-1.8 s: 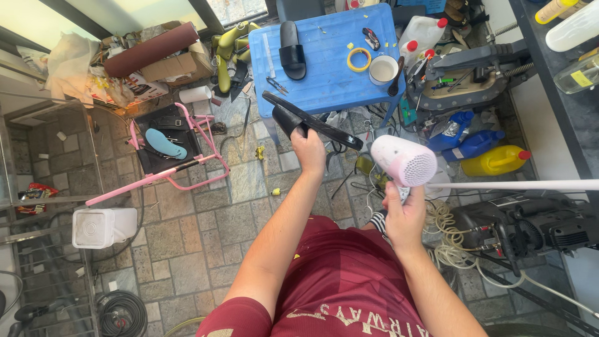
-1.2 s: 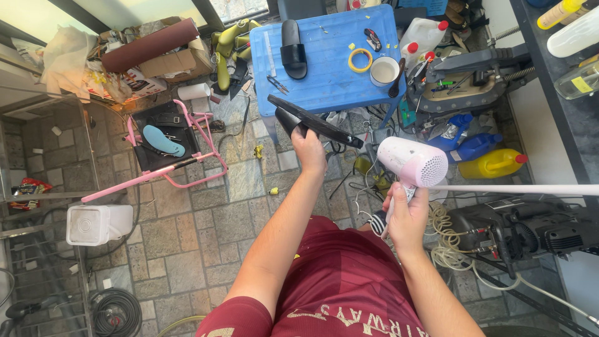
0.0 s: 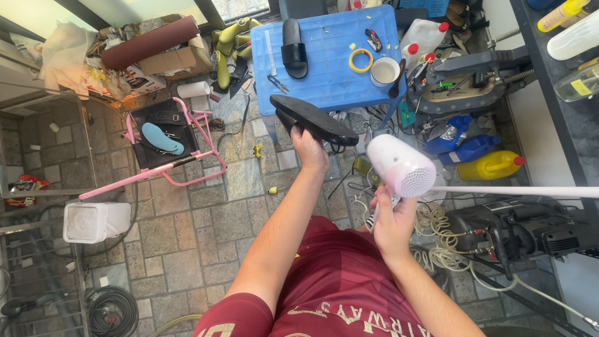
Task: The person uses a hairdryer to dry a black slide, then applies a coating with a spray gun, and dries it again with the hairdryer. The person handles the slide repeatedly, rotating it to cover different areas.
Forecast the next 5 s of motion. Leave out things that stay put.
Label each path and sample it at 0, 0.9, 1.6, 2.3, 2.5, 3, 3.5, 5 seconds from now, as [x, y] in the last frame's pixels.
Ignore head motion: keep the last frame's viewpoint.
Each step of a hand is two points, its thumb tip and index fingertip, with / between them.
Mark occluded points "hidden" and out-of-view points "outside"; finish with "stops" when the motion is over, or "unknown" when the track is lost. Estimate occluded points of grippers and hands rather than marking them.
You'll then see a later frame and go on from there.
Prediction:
black slide sandal: [313, 121] [314, 119] [323, 125] [330, 126] stops
pink and white hairdryer: [401, 168] [404, 175] [406, 168] [397, 168] [383, 176] [383, 175] [371, 181] [368, 169]
left hand: [308, 121]/[306, 115] [309, 122]/[302, 111] [314, 128]/[324, 117] [327, 129]/[336, 118] [328, 128]/[336, 118] [333, 133]/[339, 121] [343, 137]/[347, 124] [329, 131]/[342, 122]
right hand: [382, 191]/[387, 182] [391, 197]/[386, 186] [388, 187]/[386, 181] [379, 190]/[375, 187] [371, 199]/[367, 195] [368, 201]/[369, 183] [364, 206]/[362, 190] [362, 192]/[362, 179]

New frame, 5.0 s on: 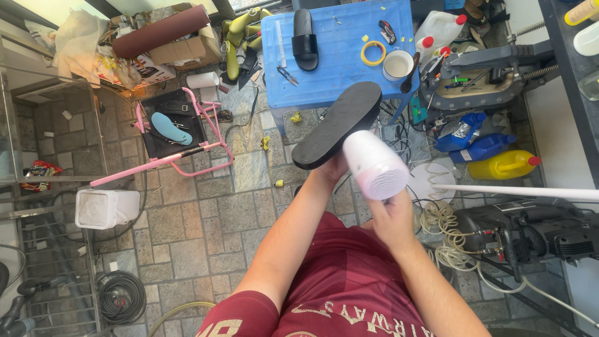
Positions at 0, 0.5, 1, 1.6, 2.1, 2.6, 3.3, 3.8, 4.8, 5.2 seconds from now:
black slide sandal: [338, 124] [319, 119] [321, 130] [333, 146] [335, 143] [336, 133] [335, 119] [346, 116] [331, 122] [327, 126]
pink and white hairdryer: [375, 167] [375, 178] [384, 188] [388, 193] [416, 176] [387, 167] [395, 159] [423, 151] [452, 151] [448, 142]
left hand: [336, 127]/[350, 118] [307, 120]/[319, 109] [314, 130]/[328, 122] [326, 145]/[340, 136] [325, 145]/[340, 138] [328, 135]/[344, 129] [332, 119]/[342, 113] [340, 118]/[353, 111] [321, 122]/[337, 119] [318, 124]/[332, 121]
right hand: [368, 189]/[369, 176] [366, 201]/[368, 192] [378, 209]/[375, 201] [384, 212]/[383, 198] [406, 196]/[406, 182] [389, 193]/[389, 177] [389, 182]/[393, 165] [401, 174]/[408, 158] [438, 169]/[436, 151] [432, 163]/[437, 142]

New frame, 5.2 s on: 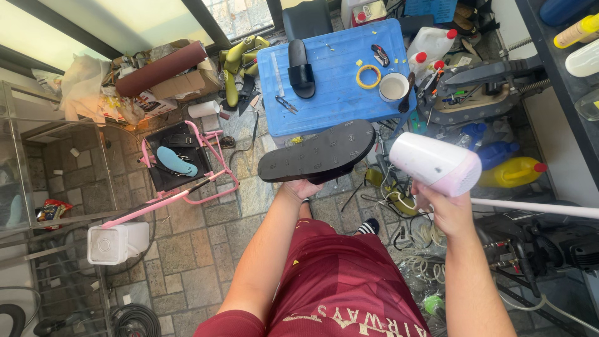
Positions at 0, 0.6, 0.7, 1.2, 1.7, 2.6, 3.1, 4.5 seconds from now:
black slide sandal: [319, 153] [324, 165] [337, 173] [367, 151] [360, 155] [355, 155] [347, 160] [345, 160]
pink and white hairdryer: [435, 167] [445, 159] [459, 154] [481, 157] [455, 149] [445, 157] [439, 154] [397, 167]
left hand: [310, 151]/[324, 148] [315, 156]/[330, 149] [324, 165]/[340, 153] [339, 174]/[366, 158] [326, 179]/[340, 174] [324, 179]/[321, 180] [330, 173]/[334, 170] [334, 171]/[335, 166]
right hand: [421, 187]/[425, 166] [433, 178]/[432, 163] [444, 173]/[441, 161] [468, 176]/[469, 153] [453, 169]/[454, 147] [443, 179]/[447, 153] [433, 172]/[438, 148] [400, 186]/[400, 165]

